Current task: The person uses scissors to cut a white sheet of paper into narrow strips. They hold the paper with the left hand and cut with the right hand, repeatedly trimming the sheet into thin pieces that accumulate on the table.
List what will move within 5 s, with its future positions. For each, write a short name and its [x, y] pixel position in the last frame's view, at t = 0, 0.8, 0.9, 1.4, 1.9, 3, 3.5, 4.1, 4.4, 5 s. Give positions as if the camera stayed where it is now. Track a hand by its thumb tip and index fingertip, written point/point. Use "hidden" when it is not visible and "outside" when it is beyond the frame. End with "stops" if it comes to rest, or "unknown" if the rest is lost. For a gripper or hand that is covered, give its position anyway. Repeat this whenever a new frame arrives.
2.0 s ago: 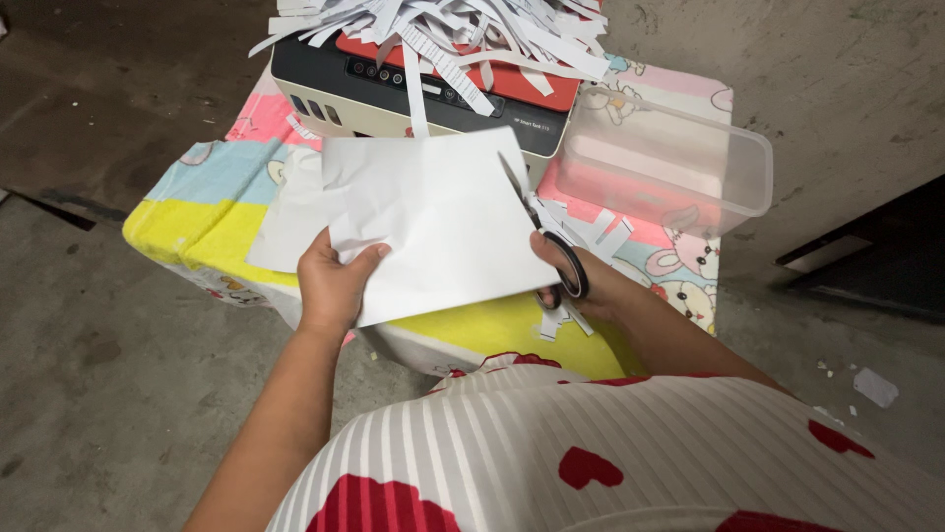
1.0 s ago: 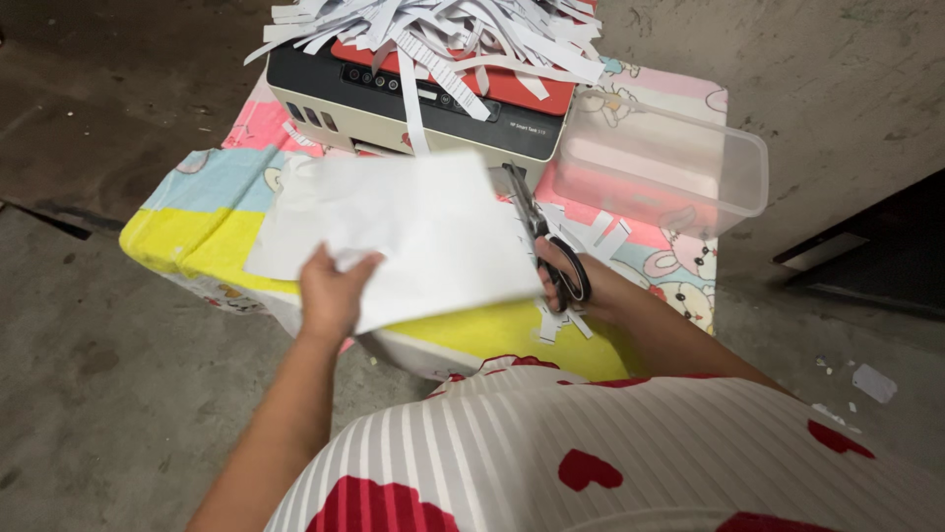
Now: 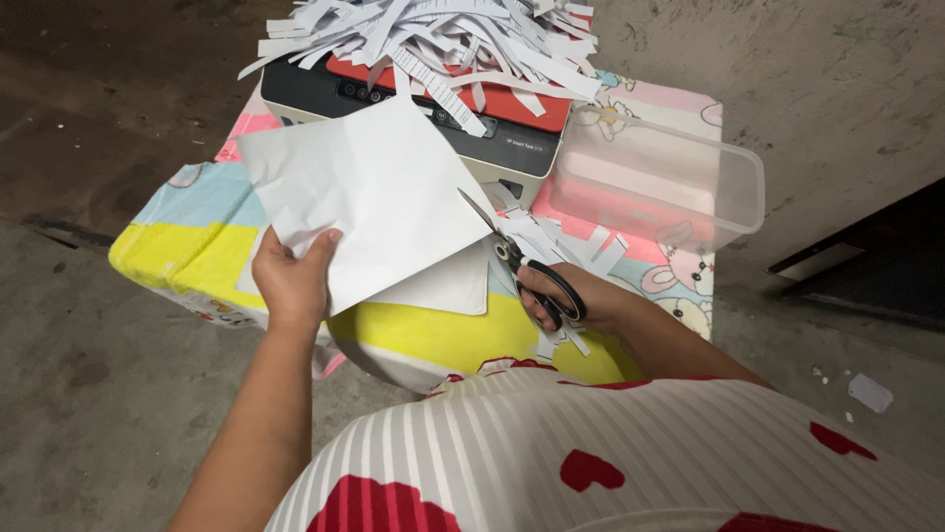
black-handled scissors: [512, 257] [525, 255] [525, 255] [525, 252] [527, 244] [531, 243] [527, 252] [503, 267] [505, 261] [508, 259]
white sheet of paper: [369, 199] [407, 222] [408, 223] [416, 229] [435, 244] [455, 267] [373, 224] [348, 201] [357, 205] [382, 220]
left hand: [335, 234]/[313, 215] [373, 251]/[356, 232] [373, 253]/[356, 234] [384, 259]/[370, 237] [393, 267]/[378, 246] [412, 283]/[403, 261] [337, 251]/[321, 241] [323, 234]/[303, 220] [331, 236]/[313, 220] [354, 248]/[337, 235]
right hand: [518, 269]/[532, 305] [519, 256]/[526, 297] [517, 259]/[529, 294] [517, 255]/[526, 295] [531, 246]/[517, 282] [525, 247]/[524, 280] [526, 263]/[537, 296] [509, 280]/[515, 311] [512, 271]/[528, 308] [509, 270]/[528, 302]

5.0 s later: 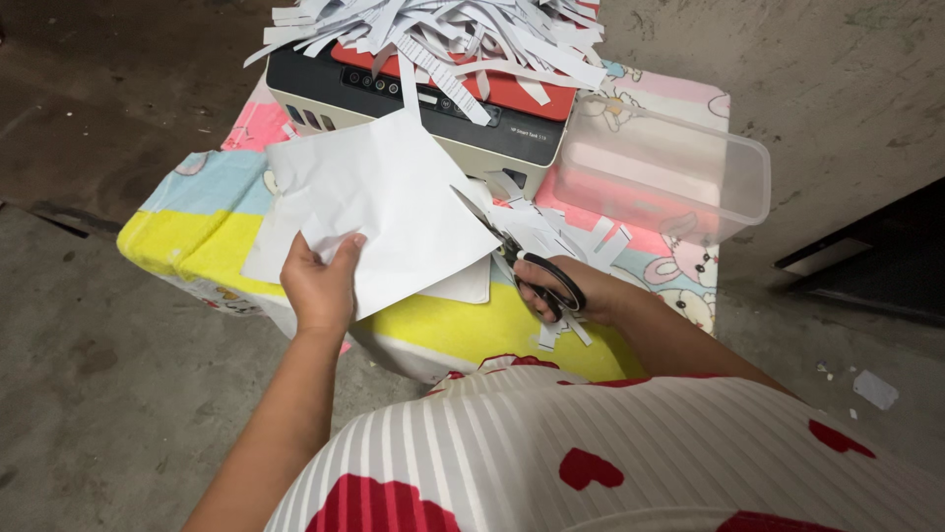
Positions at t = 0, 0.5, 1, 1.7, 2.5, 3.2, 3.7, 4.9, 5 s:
black-handled scissors: [512, 251] [520, 250] [522, 246] [523, 238] [518, 239] [495, 257] [492, 253] [494, 243] [494, 243]
white sheet of paper: [385, 211] [411, 227] [434, 240] [454, 256] [412, 240] [353, 203] [370, 216] [409, 231] [409, 232]
left hand: [357, 240]/[340, 227] [384, 253]/[368, 235] [400, 261]/[387, 245] [423, 275]/[411, 258] [383, 259]/[366, 251] [342, 231]/[318, 215] [359, 241]/[337, 224] [397, 256]/[380, 239] [398, 256]/[381, 240]
right hand: [513, 263]/[532, 295] [513, 258]/[527, 291] [517, 251]/[526, 283] [519, 246]/[504, 269] [516, 250]/[530, 284] [497, 271]/[522, 304] [492, 266]/[516, 300] [494, 255]/[517, 291] [496, 258]/[518, 291]

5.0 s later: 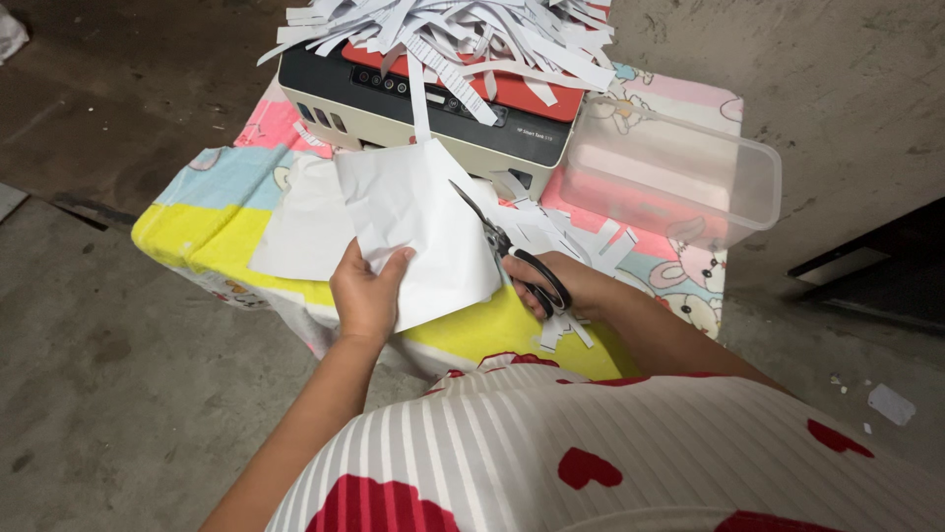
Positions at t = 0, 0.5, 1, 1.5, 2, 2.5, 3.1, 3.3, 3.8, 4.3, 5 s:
black-handled scissors: [502, 244] [506, 240] [507, 238] [507, 235] [514, 236] [497, 272] [496, 258] [498, 257] [499, 254] [503, 246] [504, 239]
white sheet of paper: [418, 231] [432, 242] [442, 250] [445, 252] [415, 240] [357, 199] [383, 212] [384, 213] [404, 227] [422, 237] [446, 251]
left hand: [406, 255]/[390, 238] [422, 263]/[409, 245] [427, 271]/[415, 252] [432, 273]/[420, 254] [390, 255]/[376, 247] [355, 220]/[330, 203] [380, 233]/[356, 217] [381, 235]/[357, 220] [399, 246]/[376, 227] [418, 252]/[397, 233] [438, 265]/[422, 247]
right hand: [503, 258]/[525, 292] [504, 255]/[523, 288] [505, 252]/[520, 285] [505, 253]/[523, 284] [511, 252]/[531, 283] [499, 289]/[516, 317] [497, 271]/[523, 305] [498, 275]/[526, 304] [497, 271]/[524, 304] [498, 262]/[519, 294] [502, 257]/[500, 280]

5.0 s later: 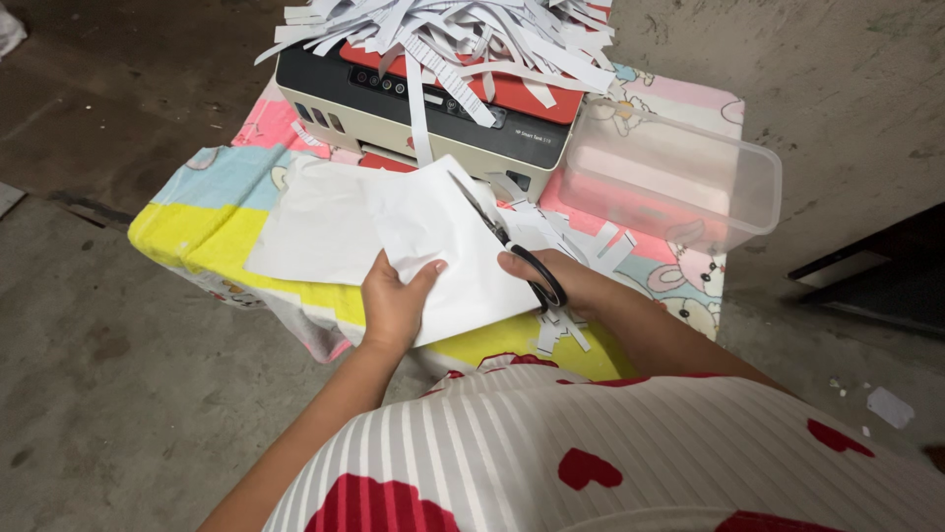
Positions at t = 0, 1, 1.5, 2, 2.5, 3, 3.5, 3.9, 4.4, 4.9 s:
black-handled scissors: [505, 239] [500, 263] [491, 259] [492, 257] [494, 253] [498, 243] [501, 238] [509, 232] [484, 265] [483, 259]
white sheet of paper: [447, 251] [349, 200] [361, 208] [382, 221] [400, 228] [422, 232] [451, 256] [432, 244] [345, 183] [374, 206]
left hand: [439, 265]/[423, 248] [350, 218]/[320, 199] [369, 225]/[341, 210] [390, 236]/[363, 219] [408, 246]/[384, 226] [425, 247]/[404, 224] [452, 266]/[434, 241] [428, 255]/[404, 235] [358, 201]/[322, 177] [388, 222]/[353, 203]
right hand: [503, 258]/[501, 280] [507, 276]/[511, 309] [496, 278]/[522, 307] [497, 276]/[524, 305] [495, 271]/[521, 302] [499, 260]/[521, 289] [498, 253]/[515, 286] [509, 244]/[524, 281] [490, 288]/[504, 311] [487, 277]/[512, 310]

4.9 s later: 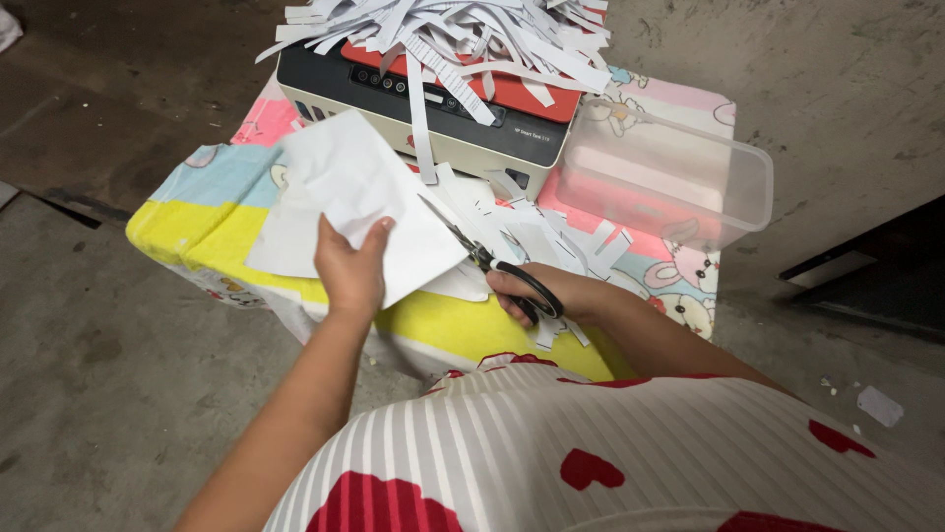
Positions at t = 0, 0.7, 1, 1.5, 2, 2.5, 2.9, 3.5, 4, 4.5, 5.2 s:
black-handled scissors: [483, 259] [493, 249] [494, 242] [497, 236] [499, 232] [501, 240] [476, 270] [479, 260] [482, 251] [486, 249] [494, 229]
white sheet of paper: [374, 205] [409, 221] [429, 228] [440, 237] [453, 252] [378, 219] [355, 189] [384, 206] [414, 221] [433, 234] [457, 248]
left hand: [388, 221]/[352, 202] [425, 237]/[396, 211] [443, 245]/[416, 217] [452, 254]/[428, 225] [461, 268]/[440, 241] [367, 218]/[358, 218] [352, 195]/[338, 189] [393, 214]/[372, 203] [423, 226]/[403, 214] [445, 240]/[429, 227] [448, 248]/[454, 254]
right hand: [488, 277]/[512, 309] [493, 266]/[514, 299] [495, 259]/[516, 295] [496, 252]/[518, 286] [496, 243]/[511, 280] [503, 249]/[512, 286] [480, 291]/[502, 316] [479, 280]/[506, 310] [481, 271]/[506, 305] [483, 264]/[508, 298] [493, 241]/[501, 281]

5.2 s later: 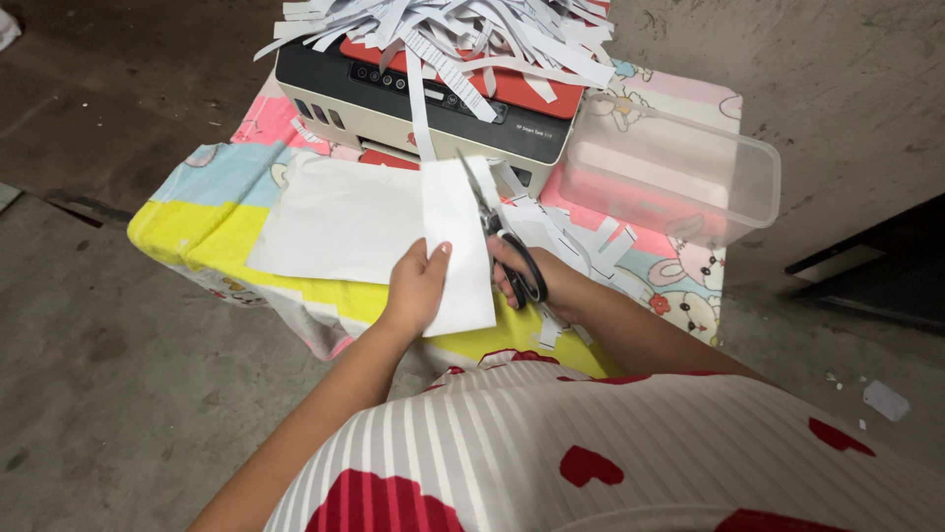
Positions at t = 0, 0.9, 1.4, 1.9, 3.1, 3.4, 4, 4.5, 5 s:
black-handled scissors: [493, 226] [467, 269] [473, 258] [463, 251] [454, 223] [462, 215] [485, 256] [476, 249] [474, 252]
white sheet of paper: [456, 245] [368, 191] [388, 183] [398, 204] [427, 220] [451, 247] [341, 180] [366, 189] [365, 185]
left hand: [447, 246]/[453, 252] [356, 197]/[359, 217] [395, 217]/[395, 237] [404, 233]/[409, 242] [406, 204]/[403, 233] [431, 227]/[425, 250] [306, 163]/[312, 184] [369, 193]/[369, 206] [371, 201]/[371, 210]
right hand: [492, 238]/[500, 278] [474, 293]/[494, 315] [477, 274]/[496, 307] [465, 269]/[492, 305] [450, 241]/[457, 273] [463, 230]/[478, 271] [486, 279]/[500, 302] [478, 273]/[505, 296] [478, 278]/[508, 300]

